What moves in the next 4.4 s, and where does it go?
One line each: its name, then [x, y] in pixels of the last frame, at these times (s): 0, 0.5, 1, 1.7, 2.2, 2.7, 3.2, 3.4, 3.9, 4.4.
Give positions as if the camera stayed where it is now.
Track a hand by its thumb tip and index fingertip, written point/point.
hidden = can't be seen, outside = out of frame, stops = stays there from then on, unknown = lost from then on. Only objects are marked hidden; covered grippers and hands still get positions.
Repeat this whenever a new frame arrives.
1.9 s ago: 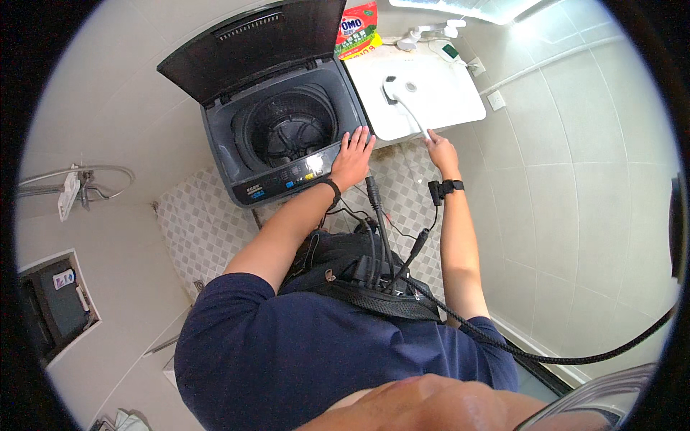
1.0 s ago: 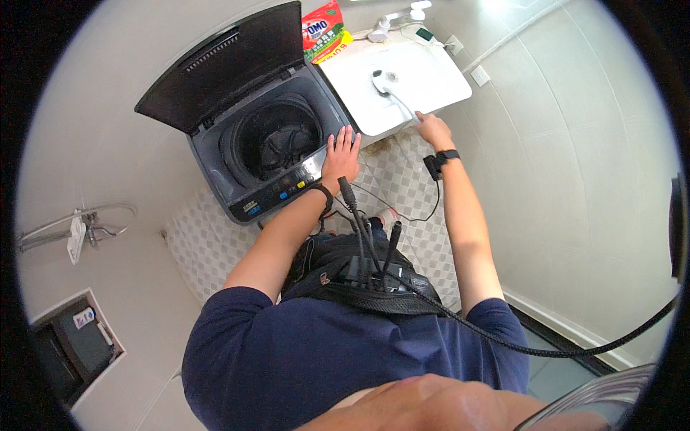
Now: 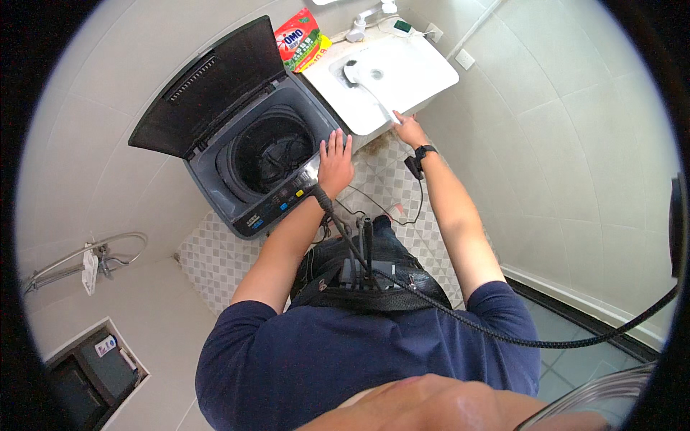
white long-handled cleaning brush: [374, 94] [420, 83] [391, 94] [365, 91] [386, 109] [361, 110] [429, 126] [417, 127] [441, 123] [400, 100]
right hand: [394, 123]/[394, 109] [437, 106]/[434, 96] [408, 116]/[406, 99] [381, 118]/[384, 107] [419, 143]/[415, 126] [390, 144]/[387, 127] [450, 170]/[450, 154] [444, 172]/[443, 154] [461, 163]/[462, 147] [417, 125]/[418, 113]

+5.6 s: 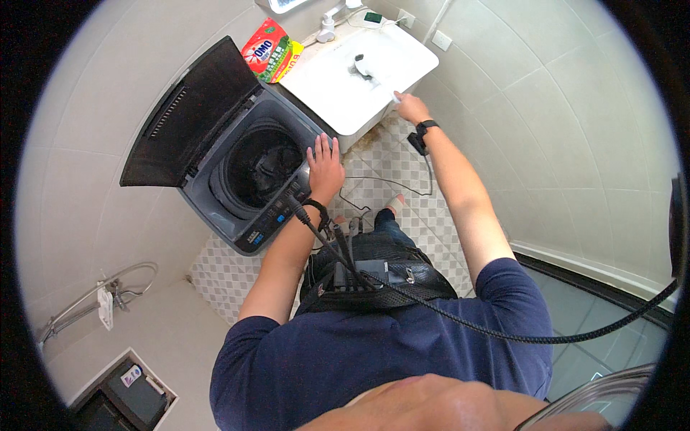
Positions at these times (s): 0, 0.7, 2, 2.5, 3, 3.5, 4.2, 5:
white long-handled cleaning brush: [379, 84] [342, 87] [350, 75] [352, 74] [336, 87] [334, 90] [350, 91] [372, 63]
right hand: [395, 104]/[393, 92] [364, 109]/[362, 102] [355, 99]/[361, 94] [358, 97]/[361, 91] [347, 107]/[346, 103] [352, 114]/[354, 108] [369, 115]/[370, 103] [375, 84]/[381, 80]

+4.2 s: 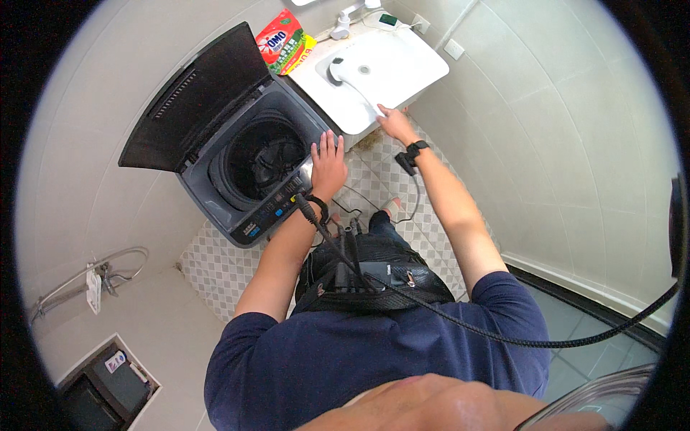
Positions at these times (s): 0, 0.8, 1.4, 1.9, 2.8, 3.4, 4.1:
white long-handled cleaning brush: [359, 91] [383, 64] [369, 69] [355, 92] [374, 87] [409, 82] [376, 96]
right hand: [376, 116]/[377, 104] [385, 86]/[390, 82] [373, 88]/[376, 85] [371, 121]/[371, 111] [387, 112]/[387, 98] [428, 104]/[426, 95] [398, 122]/[396, 108]

